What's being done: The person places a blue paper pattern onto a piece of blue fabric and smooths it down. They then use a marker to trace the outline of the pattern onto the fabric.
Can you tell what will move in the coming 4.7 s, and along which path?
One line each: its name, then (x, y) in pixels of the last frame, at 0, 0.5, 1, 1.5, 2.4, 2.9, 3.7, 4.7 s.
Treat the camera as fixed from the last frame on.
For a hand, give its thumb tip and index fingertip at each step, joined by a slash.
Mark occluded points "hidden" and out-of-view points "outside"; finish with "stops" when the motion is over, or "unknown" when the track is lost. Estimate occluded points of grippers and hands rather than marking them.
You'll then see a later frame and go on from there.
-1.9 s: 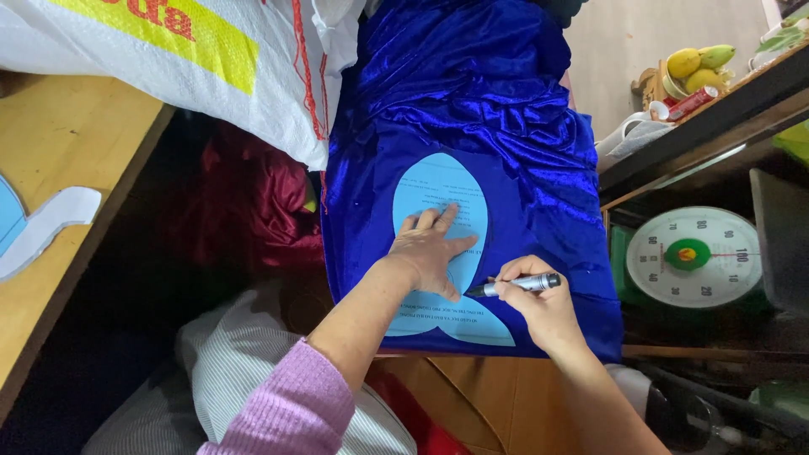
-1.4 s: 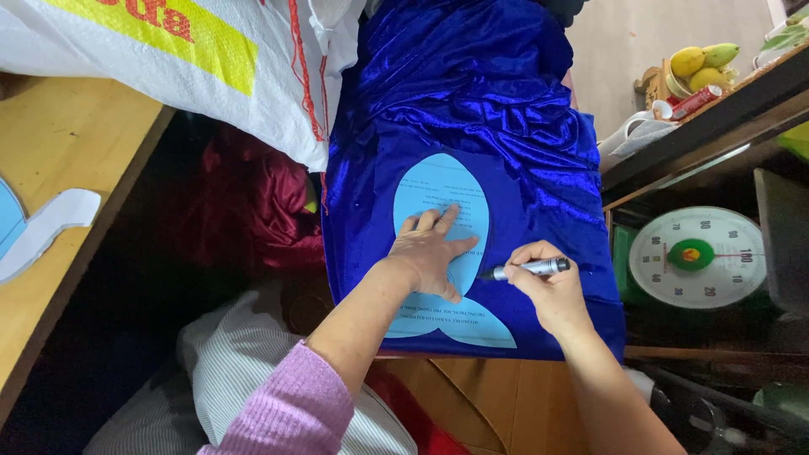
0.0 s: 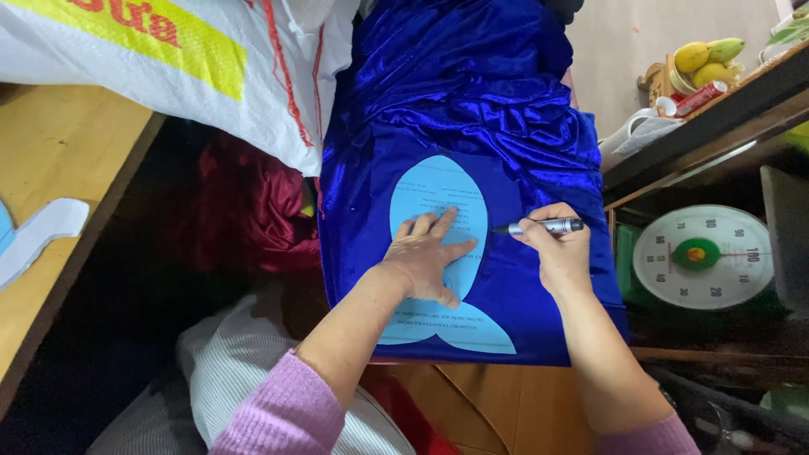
silver and black marker: (540, 227) (535, 259) (513, 292) (512, 296) (536, 314) (548, 325) (569, 357) (625, 286)
left hand: (458, 306)/(470, 245) (459, 306)/(470, 245) (458, 307)/(471, 246) (459, 317)/(469, 246) (455, 314)/(462, 314) (472, 338)/(479, 325) (474, 350)/(476, 323) (493, 342)/(467, 316)
right hand: (519, 221)/(531, 219) (515, 259)/(526, 254) (493, 294)/(503, 288) (492, 297)/(502, 291) (515, 313)/(526, 308) (527, 325)/(535, 321) (543, 352)/(552, 350) (600, 289)/(591, 279)

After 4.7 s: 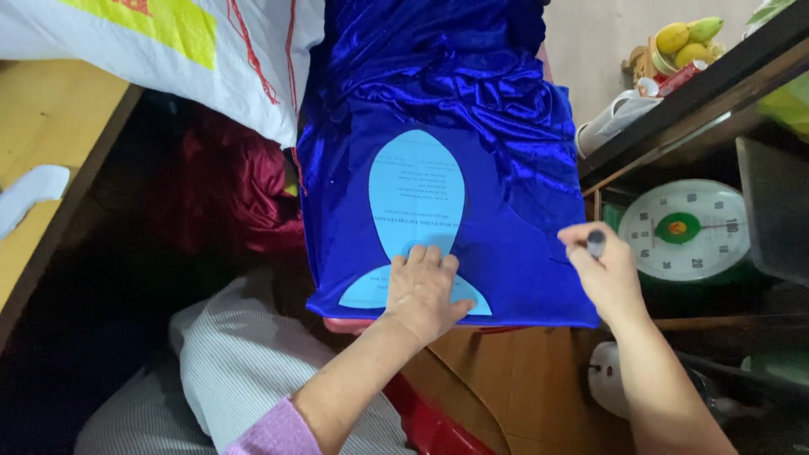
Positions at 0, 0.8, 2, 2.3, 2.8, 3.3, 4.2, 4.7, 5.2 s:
silver and black marker: (594, 243) (553, 160) (485, 271) (471, 276) (461, 275) (467, 278) (510, 282) (532, 281) (546, 282)
left hand: (470, 301)/(445, 278) (339, 117)/(334, 111) (423, 258)/(434, 258) (419, 259)/(434, 258) (417, 259)/(433, 258) (419, 260)/(436, 263) (419, 279)/(442, 273) (429, 288)/(464, 275) (426, 288)/(478, 276)
right hand: (571, 247)/(562, 238) (543, 165)/(552, 159) (459, 270)/(468, 264) (445, 278)/(459, 270) (437, 276)/(448, 270) (443, 282)/(454, 273) (486, 287)/(497, 278) (506, 286)/(517, 281) (520, 288)/(532, 280)

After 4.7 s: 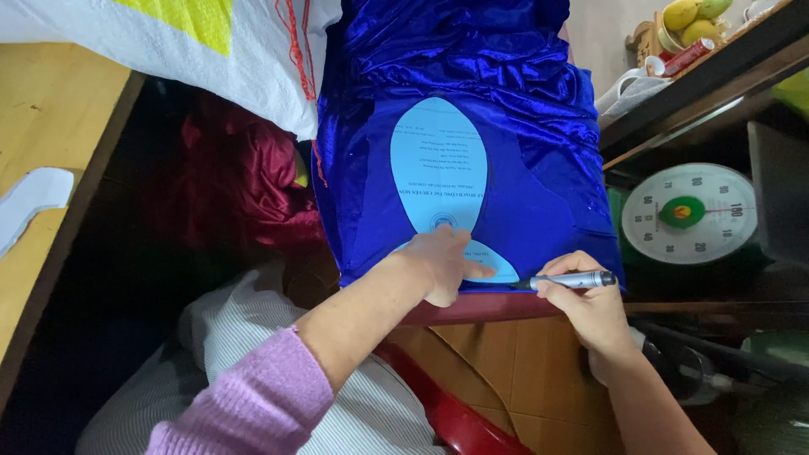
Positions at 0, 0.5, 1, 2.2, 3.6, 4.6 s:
silver and black marker: (565, 281) (577, 280) (586, 277) (495, 270) (469, 273) (487, 266)
left hand: (456, 288)/(491, 272) (453, 287)/(504, 273) (453, 290)/(502, 271) (404, 263)/(450, 245) stops
right hand: (537, 285)/(550, 281) (550, 286)/(562, 278) (562, 281)/(574, 275) (471, 268)/(483, 264) (444, 276)/(458, 268) (461, 270)/(471, 260)

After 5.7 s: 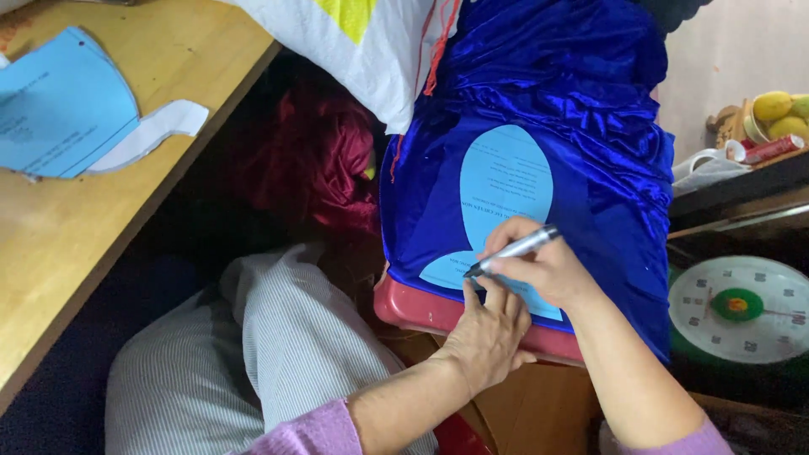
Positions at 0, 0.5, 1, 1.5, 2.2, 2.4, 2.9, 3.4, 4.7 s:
silver and black marker: (511, 252) (488, 264) (479, 263) (458, 260) (444, 247) (454, 241) (447, 251) (470, 241) (660, 275)
left hand: (534, 356)/(517, 299) (530, 355)/(532, 294) (531, 355)/(532, 294) (528, 354)/(530, 297) (532, 357)/(531, 293) (535, 357)/(528, 290) (534, 357)/(519, 294) (530, 358)/(520, 289) (490, 270)/(476, 252)
right hand: (491, 265)/(495, 254) (468, 282)/(471, 274) (461, 279)/(463, 272) (440, 274)/(440, 266) (427, 262)/(425, 254) (433, 254)/(435, 248) (429, 266)/(428, 258) (450, 252)/(451, 244) (654, 272)/(662, 269)

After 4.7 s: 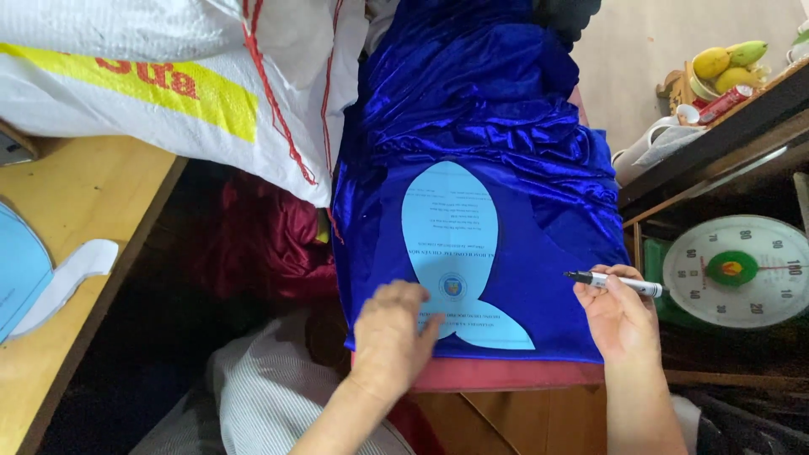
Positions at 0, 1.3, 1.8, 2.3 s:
light blue fish-shaped paper pattern: (450, 255) (451, 258) (405, 324) (360, 390)

